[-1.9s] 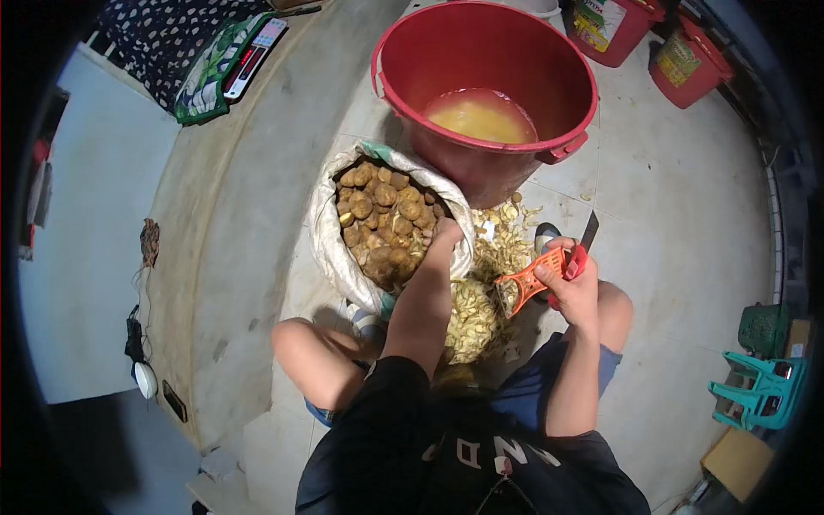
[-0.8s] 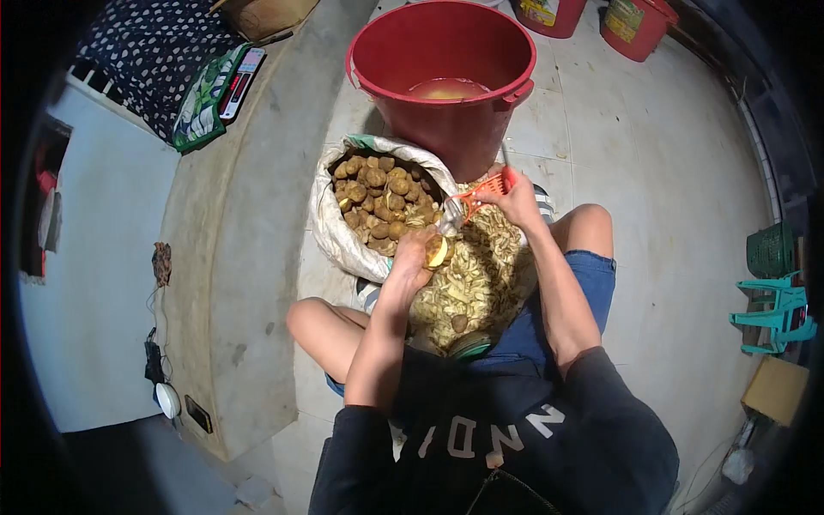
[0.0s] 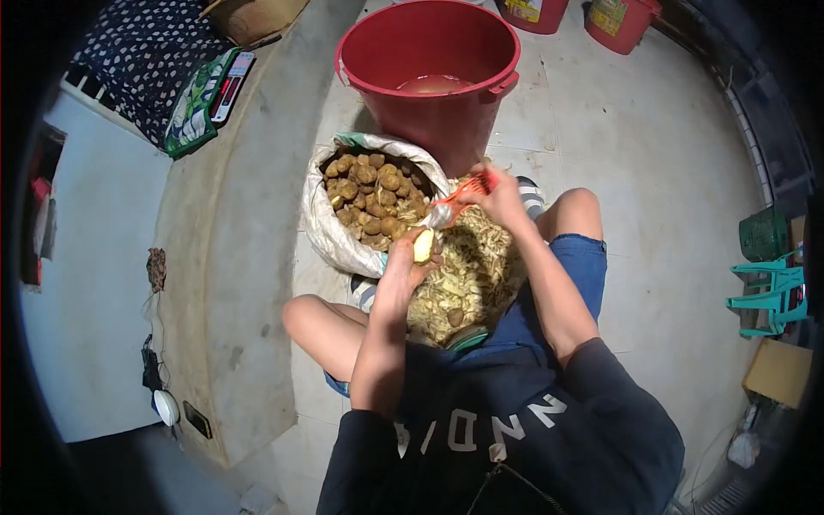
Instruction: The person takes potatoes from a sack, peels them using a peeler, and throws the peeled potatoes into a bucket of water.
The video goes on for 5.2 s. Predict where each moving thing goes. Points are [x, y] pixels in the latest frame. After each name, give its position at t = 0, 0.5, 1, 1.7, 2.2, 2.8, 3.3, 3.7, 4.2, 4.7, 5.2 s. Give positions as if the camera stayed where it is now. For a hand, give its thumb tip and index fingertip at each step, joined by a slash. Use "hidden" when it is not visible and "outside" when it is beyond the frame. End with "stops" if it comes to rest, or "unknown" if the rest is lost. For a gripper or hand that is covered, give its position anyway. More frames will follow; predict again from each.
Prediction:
orange peeler: [462, 197] [447, 217] [457, 206] [440, 215] [469, 187] [449, 213] [464, 193] [445, 227] [447, 219] [442, 233] [459, 202]
red-handled knife: [489, 175] [469, 194] [483, 182] [464, 191] [497, 158] [473, 189] [490, 168] [461, 197] [466, 192] [461, 209] [482, 177]
potato: [422, 246] [422, 245] [419, 241] [417, 230] [421, 240] [418, 245] [425, 249] [420, 241] [426, 251] stops
left hand: [418, 229]/[429, 231] [417, 226]/[428, 228] [411, 221]/[427, 221] [404, 212]/[419, 210] [412, 224]/[426, 223] [417, 228]/[429, 229] [420, 231]/[434, 230] [415, 218]/[434, 218] [422, 226]/[438, 226] stops
right hand: [458, 196]/[474, 176] [448, 215]/[459, 191] [455, 208]/[467, 180] [441, 216]/[452, 188] [464, 184]/[472, 168] [444, 218]/[448, 193] [456, 197]/[463, 177] [444, 232]/[449, 201] [449, 218]/[453, 189] [444, 236]/[443, 206] [454, 207]/[461, 184]

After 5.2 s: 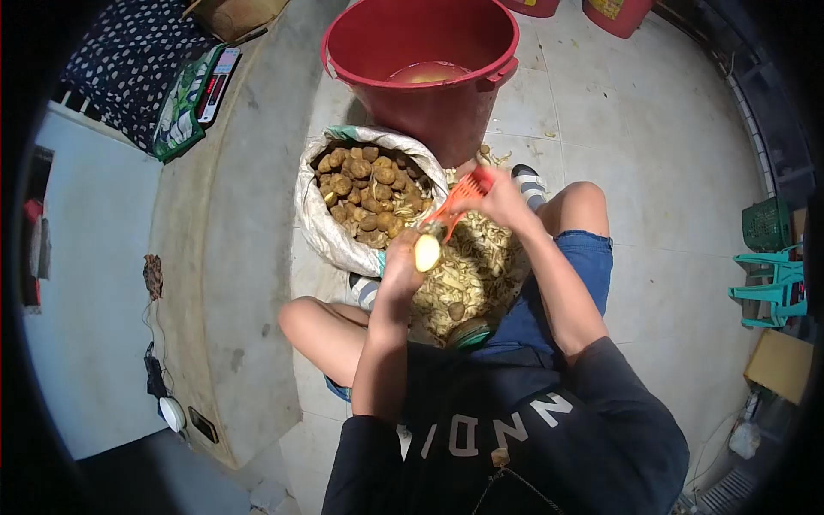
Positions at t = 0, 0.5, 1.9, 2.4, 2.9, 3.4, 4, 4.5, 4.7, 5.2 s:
orange peeler: [457, 201] [445, 226] [446, 213] [454, 207] [460, 194] [453, 186] [438, 213] [442, 215] [448, 211] [440, 211]
red-handled knife: [482, 174] [461, 193] [473, 178] [480, 176] [497, 159] [491, 156] [477, 183] [478, 181] stops
potato: [426, 251] [421, 244] [415, 245] [424, 247] [397, 235] [405, 236] [415, 243] [419, 242] [420, 241] [411, 239]
left hand: [418, 227]/[432, 224] [412, 222]/[427, 218] [400, 223]/[412, 228] [411, 221]/[417, 232] [380, 208]/[394, 214] [393, 221]/[398, 227] [406, 220]/[416, 221] [402, 222]/[412, 223] [408, 221]/[417, 221] [399, 220]/[413, 228]
right hand: [452, 207]/[459, 181] [445, 229]/[450, 195] [445, 212]/[450, 188] [453, 211]/[456, 189] [460, 191]/[469, 168] [450, 180]/[459, 158] [441, 210]/[448, 184] [445, 210]/[451, 185] [450, 203]/[456, 173] [441, 204]/[448, 176]

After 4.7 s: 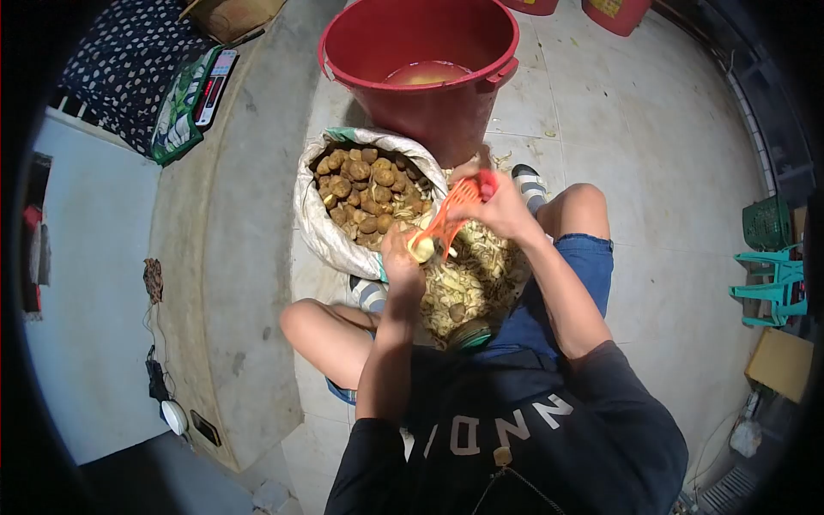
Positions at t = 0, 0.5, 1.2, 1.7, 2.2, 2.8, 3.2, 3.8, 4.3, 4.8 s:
orange peeler: [448, 216] [440, 216] [520, 159] [508, 167] [501, 173] [498, 172] [499, 171] [502, 178] [502, 178] [461, 201]
red-handled knife: [487, 179] [481, 182] [572, 140] [555, 143] [543, 146] [538, 145] [540, 143] [538, 153] [536, 153] [485, 173]
potato: [420, 246] [411, 244] [365, 38] hidden hidden hidden hidden hidden hidden hidden
left hand: [408, 226]/[417, 227] [399, 225]/[413, 233] [350, 101]/[372, 94] [464, 237]/[441, 219] [451, 256]/[437, 238] [359, 261]/[340, 249] [356, 270]/[342, 258] [377, 257]/[361, 247] [369, 256]/[356, 258] [403, 214]/[424, 210]
right hand: [450, 208]/[456, 177] [441, 209]/[448, 181] [524, 153]/[536, 133] [512, 158]/[523, 141] [506, 163]/[518, 146] [504, 162]/[516, 144] [505, 160]/[517, 141] [506, 169]/[518, 151] [506, 170]/[516, 149] [457, 205]/[471, 177]

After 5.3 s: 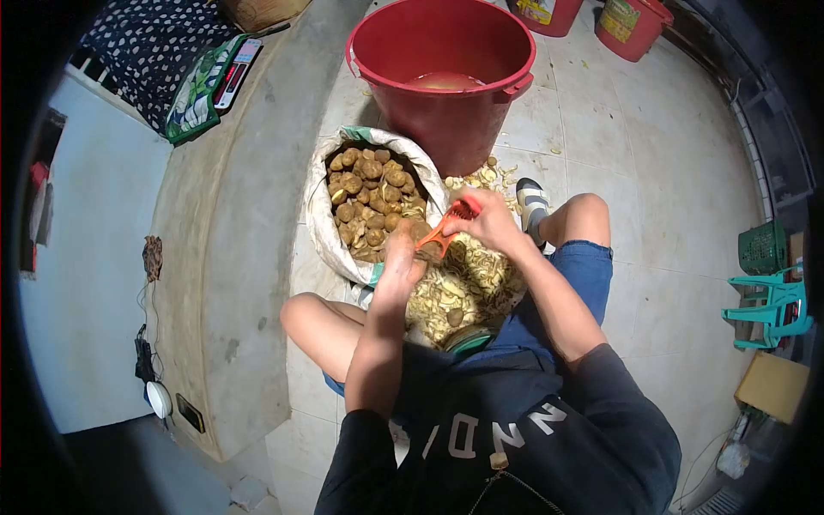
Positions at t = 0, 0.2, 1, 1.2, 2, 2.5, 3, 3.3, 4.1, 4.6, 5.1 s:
orange peeler: [445, 229] [477, 188] [473, 195] [462, 214] [456, 225] [468, 206] [470, 198] [459, 219] [469, 199] [465, 200] [453, 226]
red-handled knife: [467, 202] [508, 164] [499, 173] [481, 190] [476, 202] [490, 182] [498, 174] [482, 196] [495, 176] [491, 179] [472, 202]
left hand: [410, 218]/[423, 219] [415, 221]/[427, 223] [424, 225]/[436, 227] [424, 222]/[435, 224] [422, 225]/[435, 227] [426, 225]/[436, 227] [424, 228]/[433, 231] [423, 224]/[434, 223] [425, 226]/[438, 227] [424, 232]/[437, 232] [428, 225]/[437, 226]
right hand: [446, 235]/[454, 203] [472, 190]/[482, 170] [467, 203]/[475, 181] [456, 216]/[464, 186] [453, 228]/[457, 198] [457, 216]/[463, 188] [464, 202]/[471, 178] [457, 218]/[464, 190] [463, 205]/[470, 182] [463, 199]/[473, 175] [452, 226]/[457, 195]

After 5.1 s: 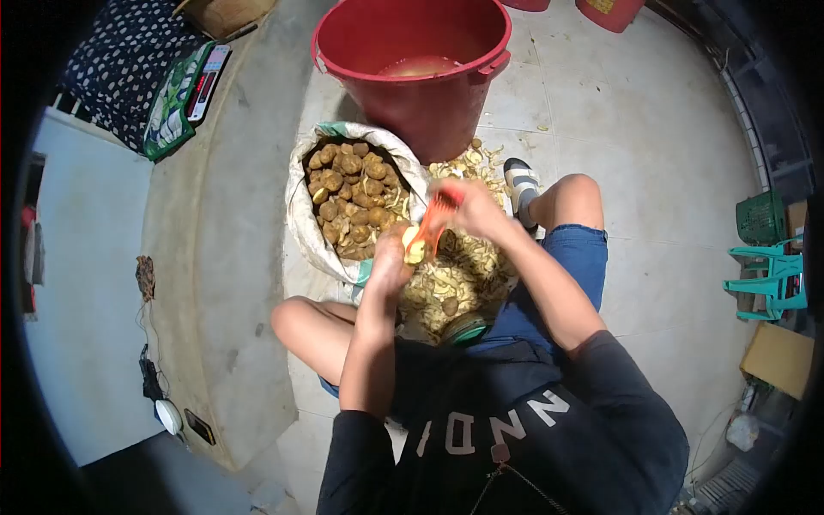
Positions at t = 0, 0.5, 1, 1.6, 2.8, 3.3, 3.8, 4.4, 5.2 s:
orange peeler: [433, 221] [431, 232] [435, 222] [446, 188] [440, 215] [444, 201] [448, 186] [445, 190] [433, 212]
red-handled knife: [451, 194] [445, 206] [456, 195] [473, 161] [462, 174] [469, 170] [484, 153] [481, 158] [466, 177]
potato: [412, 245] [411, 242] [409, 242] [405, 240] [414, 244] [409, 243] [383, 218] [404, 232] [404, 236]
left hand: [409, 220]/[418, 221] [402, 219]/[412, 219] [403, 219]/[415, 218] [393, 219]/[397, 226] [398, 227]/[408, 233] [394, 228]/[407, 230] [367, 210]/[386, 210] [386, 218]/[397, 220] [386, 218]/[402, 224]
right hand: [432, 221]/[435, 188] [431, 236]/[430, 202] [431, 229]/[430, 192] [441, 190]/[444, 165] [439, 214]/[436, 180] [438, 214]/[439, 181] [447, 184]/[455, 162] [441, 189]/[450, 162] [435, 213]/[439, 184]

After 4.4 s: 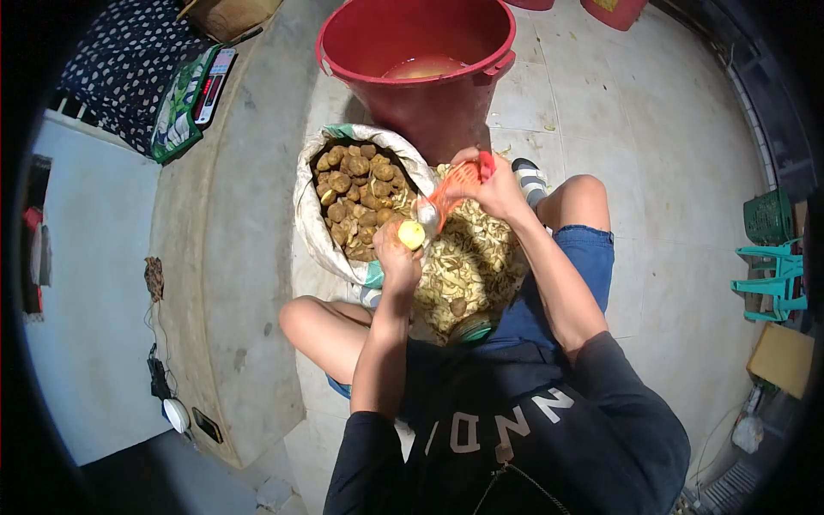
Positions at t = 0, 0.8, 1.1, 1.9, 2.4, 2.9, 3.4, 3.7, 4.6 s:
orange peeler: [452, 192] [440, 215] [451, 195] [509, 159] [482, 170] [485, 166] [480, 171] [475, 173] [463, 183]
red-handled knife: [487, 160] [472, 179] [490, 161] [558, 136] [529, 136] [529, 133] [517, 140] [510, 145] [485, 159]
left hand: [393, 220]/[404, 222] [393, 220]/[409, 226] [398, 220]/[411, 232] [407, 164]/[411, 158] [392, 230]/[388, 227] [334, 215]/[319, 200] [354, 213]/[344, 211] [359, 192]/[347, 191] [380, 181]/[382, 172]
right hand: [447, 191]/[456, 164] [441, 216]/[445, 186] [450, 192]/[458, 165] [508, 159]/[519, 136] [484, 162]/[494, 142] [486, 157]/[497, 139] [478, 165]/[490, 145] [473, 168]/[486, 147] [462, 178]/[472, 153]

